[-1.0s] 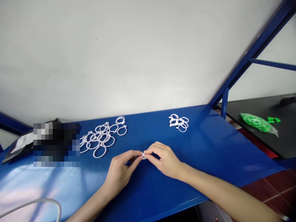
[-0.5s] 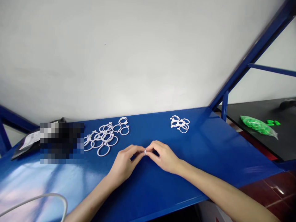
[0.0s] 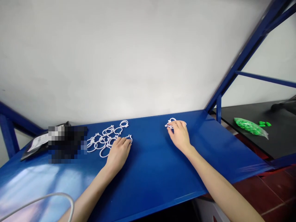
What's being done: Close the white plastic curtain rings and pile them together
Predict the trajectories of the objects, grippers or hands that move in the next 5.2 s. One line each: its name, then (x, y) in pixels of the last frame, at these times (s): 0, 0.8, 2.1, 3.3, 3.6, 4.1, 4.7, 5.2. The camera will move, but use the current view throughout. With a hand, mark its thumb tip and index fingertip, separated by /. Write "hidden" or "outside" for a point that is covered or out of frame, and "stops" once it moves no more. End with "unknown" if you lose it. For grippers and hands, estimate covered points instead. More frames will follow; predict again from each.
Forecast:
white plastic curtain ring: (170, 125) (161, 121) stops
white plastic curtain ring: (128, 139) (147, 153) (168, 127) hidden hidden hidden hidden hidden
white plastic curtain ring: (118, 131) (118, 131) (119, 131) (148, 150) (148, 151) (148, 155) (151, 141) (170, 126)
white plastic curtain ring: (124, 123) (124, 123) (124, 123) (124, 123) (124, 123) (124, 123) (124, 123) (131, 136)
left hand: (131, 142)/(132, 143) (144, 154)/(145, 154) (131, 134)/(131, 129) (147, 149)/(147, 149) (147, 150)/(147, 152) (148, 154)/(148, 157) (141, 146)/(143, 141) (131, 141)/(135, 138)
right hand: (169, 127)/(167, 126) (147, 153)/(145, 151) (164, 127)/(163, 128) (150, 149)/(148, 150) (149, 149)/(147, 149) (149, 153)/(150, 156) (151, 144)/(151, 145) (168, 128)/(166, 126)

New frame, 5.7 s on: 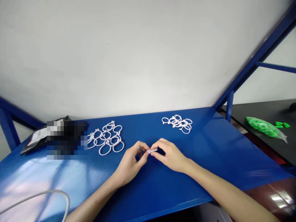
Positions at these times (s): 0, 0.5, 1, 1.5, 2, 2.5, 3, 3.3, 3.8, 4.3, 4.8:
white plastic curtain ring: (151, 150) (151, 152) (150, 153) (149, 153) (177, 125) hidden hidden hidden hidden hidden hidden
white plastic curtain ring: (118, 147) (118, 147) (118, 147) (118, 147) (129, 149) (141, 152) (146, 154) (148, 151) (153, 145) (148, 149) (149, 153)
white plastic curtain ring: (115, 140) (115, 140) (115, 140) (115, 140) (127, 144) (139, 148) (144, 156) (139, 151) (126, 142) (124, 145) (124, 145)
left hand: (148, 152)/(149, 152) (148, 149)/(148, 151) (148, 151)/(149, 152) (148, 154)/(151, 154) (123, 144)/(125, 142) (136, 147)/(138, 142) (143, 151)/(145, 147) (137, 148)/(140, 145) (127, 141)/(130, 138) (146, 148)/(145, 147) (147, 150)/(147, 151)
right hand: (151, 153)/(151, 152) (151, 150)/(150, 150) (150, 150)/(149, 152) (150, 154)/(150, 155) (175, 125)/(173, 124) (152, 151)/(150, 147) (150, 159)/(149, 153) (152, 157)/(152, 157) (154, 151)/(154, 152) (149, 158)/(148, 158) (151, 151)/(149, 151)

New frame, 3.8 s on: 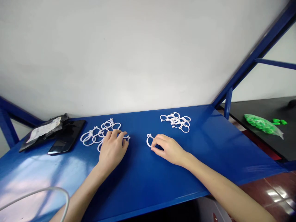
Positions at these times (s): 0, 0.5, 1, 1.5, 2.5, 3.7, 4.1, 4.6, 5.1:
white plastic curtain ring: (151, 142) (145, 145) (146, 149) (147, 152) (178, 122) hidden hidden hidden hidden
white plastic curtain ring: (124, 139) (122, 141) (122, 141) (122, 141) (125, 143) (146, 150) (147, 154) (150, 142) (171, 123)
left hand: (125, 138)/(128, 135) (143, 144)/(144, 144) (144, 146)/(145, 148) (146, 152)/(147, 155) (128, 138)/(128, 139) (146, 148)/(146, 149) (147, 153)/(148, 155) (137, 141)/(137, 137) (123, 139)/(123, 142)
right hand: (152, 148)/(152, 149) (147, 155)/(146, 155) (149, 148)/(147, 148) (148, 153)/(148, 155) (176, 119)/(175, 119) (148, 149)/(148, 150) (148, 154)/(149, 155) (151, 143)/(151, 144) (170, 123)/(168, 122)

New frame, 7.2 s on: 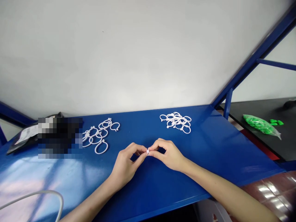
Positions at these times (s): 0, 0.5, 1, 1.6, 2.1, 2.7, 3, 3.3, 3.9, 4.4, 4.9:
white plastic curtain ring: (148, 152) (150, 156) (172, 125) hidden hidden hidden hidden hidden hidden hidden hidden
white plastic curtain ring: (115, 126) (115, 126) (115, 127) (131, 137) (147, 153) (149, 155) (149, 156) (159, 134) (164, 126) stops
white plastic curtain ring: hidden hidden hidden hidden (105, 125) (105, 125) (105, 125) (105, 125) (101, 127) (149, 150) (149, 153)
left hand: (146, 152)/(147, 153) (148, 156)/(150, 156) (115, 132)/(117, 126) (132, 141)/(133, 142) (146, 150)/(148, 152) (148, 153)/(148, 155) (147, 154)/(149, 156) (127, 133)/(128, 132) (108, 128)/(109, 127) (149, 151)/(149, 153) (147, 148)/(147, 150)
right hand: (148, 153)/(149, 153) (149, 155)/(150, 158) (169, 125)/(167, 125) (164, 130)/(162, 129) (150, 151)/(148, 149) (149, 153)/(149, 157) (148, 154)/(149, 156) (157, 137)/(156, 137) (168, 126)/(165, 124) (148, 150)/(148, 154) (149, 149)/(150, 150)

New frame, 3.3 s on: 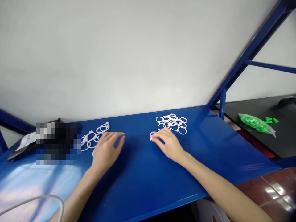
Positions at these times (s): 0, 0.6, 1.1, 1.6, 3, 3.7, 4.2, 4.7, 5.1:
white plastic curtain ring: (154, 136) (159, 128) stops
white plastic curtain ring: (101, 129) (98, 131) (143, 151) (142, 154) (143, 152) (171, 123) hidden hidden hidden
white plastic curtain ring: (105, 127) (105, 127) (105, 127) (105, 127) (105, 127) (112, 133) (143, 148) (143, 155) (142, 153)
left hand: (123, 136)/(124, 135) (105, 132)/(106, 130) (144, 152)/(145, 154) (142, 150)/(143, 152) (144, 152)/(145, 154) (118, 135)/(118, 133) (140, 151)/(145, 147) (143, 152)/(143, 153) (142, 151)/(143, 152)
right hand: (152, 139)/(151, 139) (163, 127)/(160, 126) (144, 152)/(144, 156) (144, 151)/(145, 152) (145, 151)/(144, 155) (167, 122)/(166, 122) (148, 146)/(145, 145) (145, 153)/(147, 156) (145, 150)/(145, 152)

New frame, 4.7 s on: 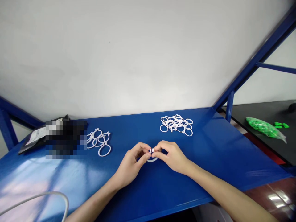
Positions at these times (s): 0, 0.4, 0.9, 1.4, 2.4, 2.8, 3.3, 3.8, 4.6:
white plastic curtain ring: (152, 155) (151, 153) (151, 157) (176, 125) hidden hidden hidden hidden hidden
white plastic curtain ring: (105, 150) (105, 150) (105, 150) (105, 150) (150, 157) (150, 153) (150, 154) (151, 157) (172, 128)
left hand: (150, 152)/(150, 153) (150, 151)/(150, 152) (151, 157)/(151, 159) (104, 143)/(100, 149) (150, 156)/(147, 158) (149, 152)/(148, 154) (149, 154)/(150, 156) (149, 157)/(152, 156) (113, 137)/(113, 136)
right hand: (152, 153)/(154, 156) (152, 150)/(152, 153) (152, 158)/(152, 160) (174, 124)/(171, 124) (152, 153)/(151, 152) (152, 152)/(151, 150) (151, 155)/(151, 156) (152, 157)/(152, 161) (169, 129)/(170, 127)

